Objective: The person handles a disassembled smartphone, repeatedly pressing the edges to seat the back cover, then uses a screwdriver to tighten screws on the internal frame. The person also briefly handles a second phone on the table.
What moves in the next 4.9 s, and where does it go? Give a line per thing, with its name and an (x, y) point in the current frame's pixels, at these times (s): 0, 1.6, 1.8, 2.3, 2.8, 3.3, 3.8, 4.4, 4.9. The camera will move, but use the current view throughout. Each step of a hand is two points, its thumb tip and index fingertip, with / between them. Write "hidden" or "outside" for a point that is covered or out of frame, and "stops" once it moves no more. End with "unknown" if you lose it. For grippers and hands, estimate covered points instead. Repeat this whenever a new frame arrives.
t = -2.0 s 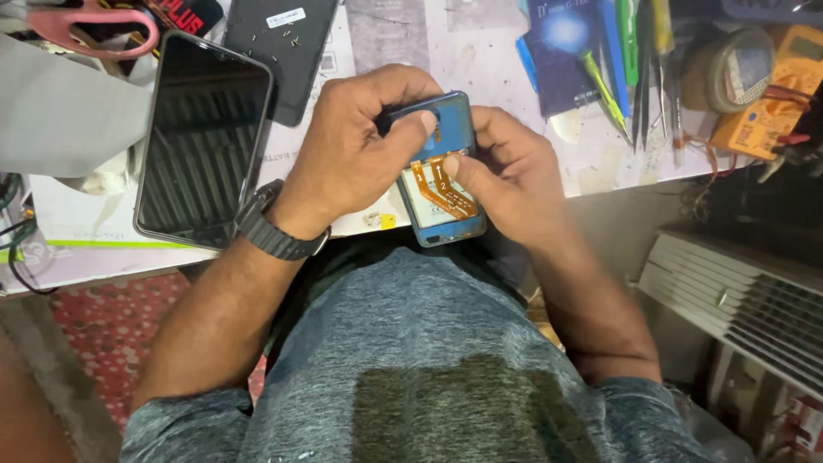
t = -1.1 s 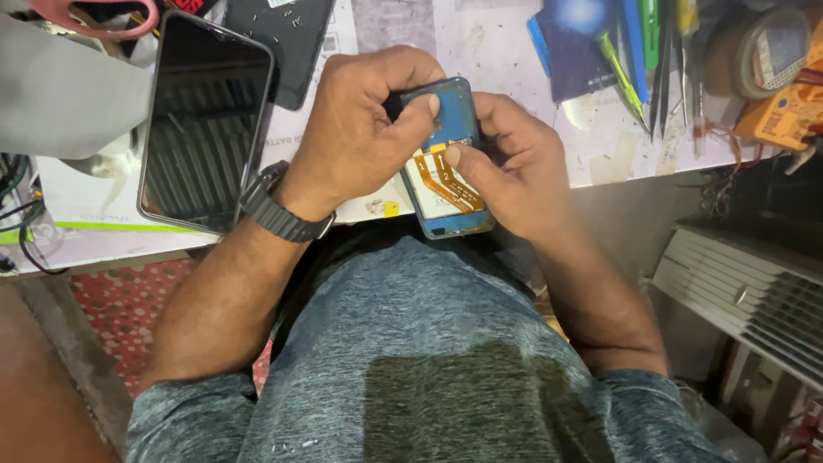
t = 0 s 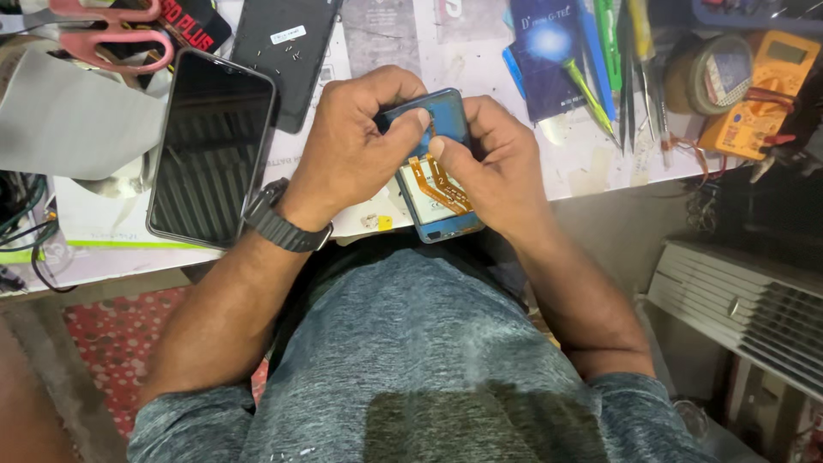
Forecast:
blue disassembled smartphone: (433, 167) (410, 154) stops
lime green precision screwdriver: (589, 96) hidden hidden hidden hidden hidden (560, 115) (447, 63) outside
left hand: (420, 119)/(424, 109) (308, 189)/(270, 144) (301, 170)/(256, 114) (291, 149)/(240, 103) (244, 220)/(191, 189) (243, 216)/(192, 192) (377, 236)/(361, 206) (384, 227)/(366, 202) (362, 235)/(331, 245)
right hand: (436, 142)/(437, 124) outside outside (365, 4)/outside (480, 124)/(476, 87) (564, 123)/(574, 103) (589, 125)/(593, 112) (577, 98)/(587, 85) (316, 11)/outside

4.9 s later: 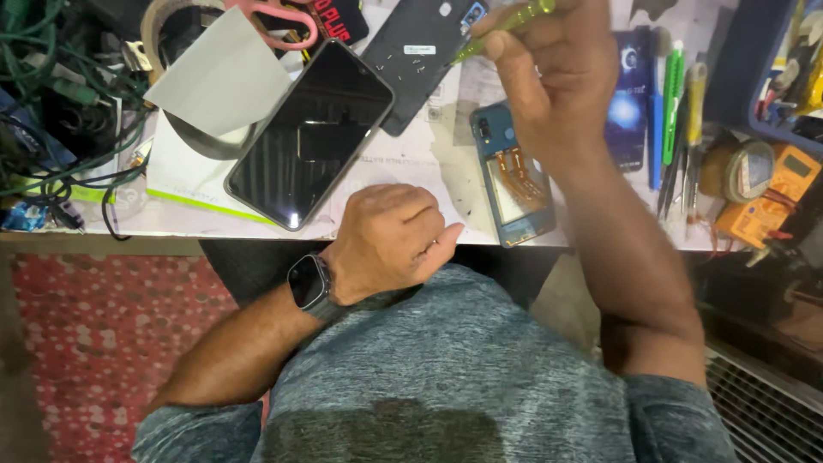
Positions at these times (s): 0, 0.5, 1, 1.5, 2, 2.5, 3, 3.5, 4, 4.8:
blue disassembled smartphone: (512, 174) (512, 174) (512, 174) (512, 174) (512, 174) (512, 174) (512, 174) (512, 174) (512, 174) (485, 160)
lime green precision screwdriver: (504, 24) (479, 29) (543, 57) (572, 34) outside (658, 48) (654, 67) (651, 65) (633, 83) (577, 100)
left hand: (456, 233)/(426, 237) (449, 210)/(436, 193) (462, 112)/(448, 89) (489, 70)/(482, 75) (523, 24)/(506, 28) (533, 61)/(529, 51) (534, 77)/(528, 67) (535, 73)/(531, 67) (522, 94)/(529, 40) (457, 206)/(470, 161)
right hand: (496, 36)/(521, 1) (473, 33)/(488, 18) (534, 56)/(572, 24) (568, 36)/outside outside (668, 49)/(733, 6) (668, 71)/(734, 30) (656, 76)/(727, 39) (628, 86)/(710, 57) (571, 107)/(634, 75)

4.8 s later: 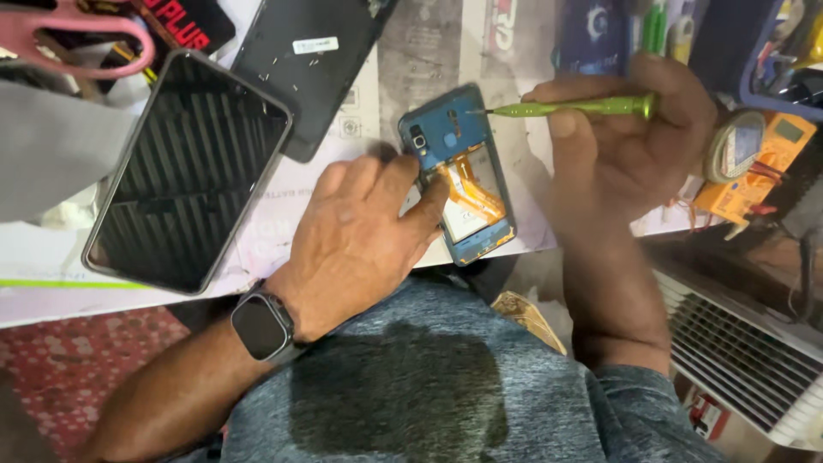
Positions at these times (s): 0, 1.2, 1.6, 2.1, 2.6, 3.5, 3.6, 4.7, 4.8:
lime green precision screwdriver: (566, 108) (547, 103) (525, 111) (507, 110) (507, 111) (520, 104) (512, 106) (515, 106) (524, 105)
left hand: (429, 233)/(440, 182) (436, 229)/(440, 187) (434, 228)/(438, 187) (436, 231)/(437, 193) (439, 238)/(444, 192) (440, 245)/(447, 197) stops
right hand: (559, 115)/(639, 79) (535, 110)/(606, 63) (503, 113)/(540, 81) (500, 112)/(530, 88) (486, 115)/(515, 91) (507, 98)/(529, 56) (501, 96)/(525, 54) (496, 99)/(520, 61) (502, 101)/(525, 61)

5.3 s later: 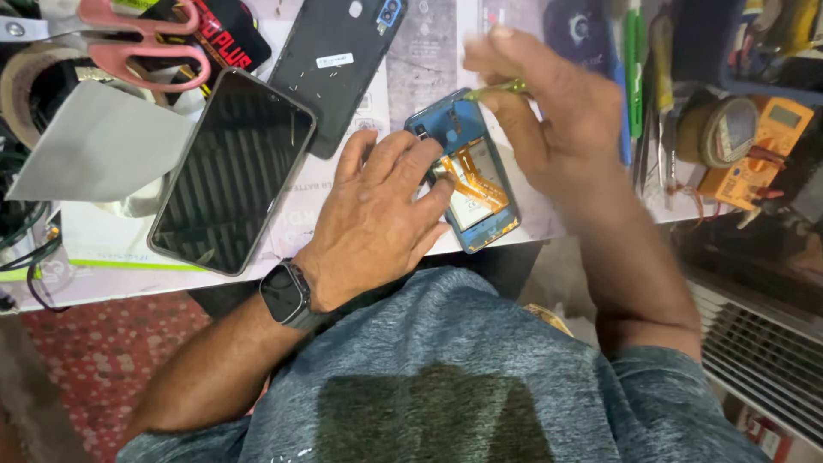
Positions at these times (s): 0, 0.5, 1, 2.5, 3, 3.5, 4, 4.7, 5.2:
blue disassembled smartphone: (463, 171) (463, 172) (463, 173) (460, 174) (460, 174) (460, 174) (460, 174) (447, 175) (444, 176)
lime green precision screwdriver: (496, 90) (498, 89) (496, 97) (547, 58) (559, 85) (547, 112) (529, 127) (450, 120) (443, 121)
left hand: (442, 231)/(446, 184) (443, 229)/(445, 184) (442, 230)/(448, 182) (453, 143)/(448, 120) (449, 139)/(436, 135) (443, 130)/(426, 131) (408, 201)/(397, 158) (405, 226)/(394, 170) (403, 225)/(393, 166)
right hand: (485, 90)/(495, 43) (485, 91)/(490, 50) (481, 87)/(488, 59) (556, 53)/outside (551, 89)/outside (521, 115)/(612, 46) (512, 118)/(584, 68) (443, 118)/(453, 62) (434, 124)/(441, 67)

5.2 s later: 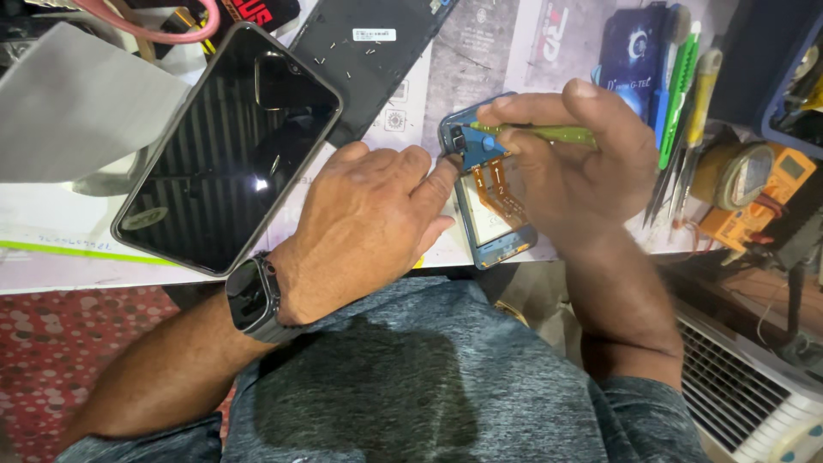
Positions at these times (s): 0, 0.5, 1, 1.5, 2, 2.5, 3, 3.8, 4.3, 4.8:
lime green precision screwdriver: (538, 132) (521, 141) (525, 141) (523, 144) (519, 130) (527, 134) (561, 141) (560, 159) (550, 183) (551, 130)
left hand: (447, 229)/(450, 165) (446, 232)/(440, 182) (445, 233)/(442, 173) (445, 232)/(443, 172) (444, 229)/(445, 171) (444, 229)/(445, 173) (446, 184)/(439, 157) (446, 182)/(438, 178) (444, 181)/(434, 167) (451, 218)/(459, 155)
right hand: (513, 130)/(570, 77) (500, 138)/(551, 93) (504, 133)/(558, 91) (496, 137)/(548, 96) (503, 123)/(552, 73) (513, 122)/(568, 85) (550, 138)/(624, 77) (553, 159)/(642, 101) (541, 160)/(636, 134) (539, 120)/(615, 88)

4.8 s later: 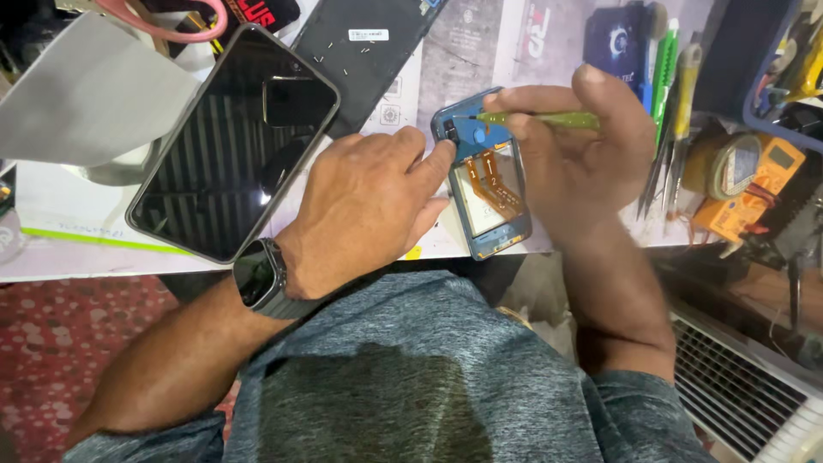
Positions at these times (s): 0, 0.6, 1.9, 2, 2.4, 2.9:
lime green precision screwdriver: (534, 118) (516, 120) (511, 123) (510, 124) (509, 125) (504, 122)
right hand: (523, 112)/(589, 73) (499, 115)/(547, 60) (497, 115)/(545, 63) (495, 114)/(539, 62) (490, 116)/(542, 66) (488, 114)/(531, 76)

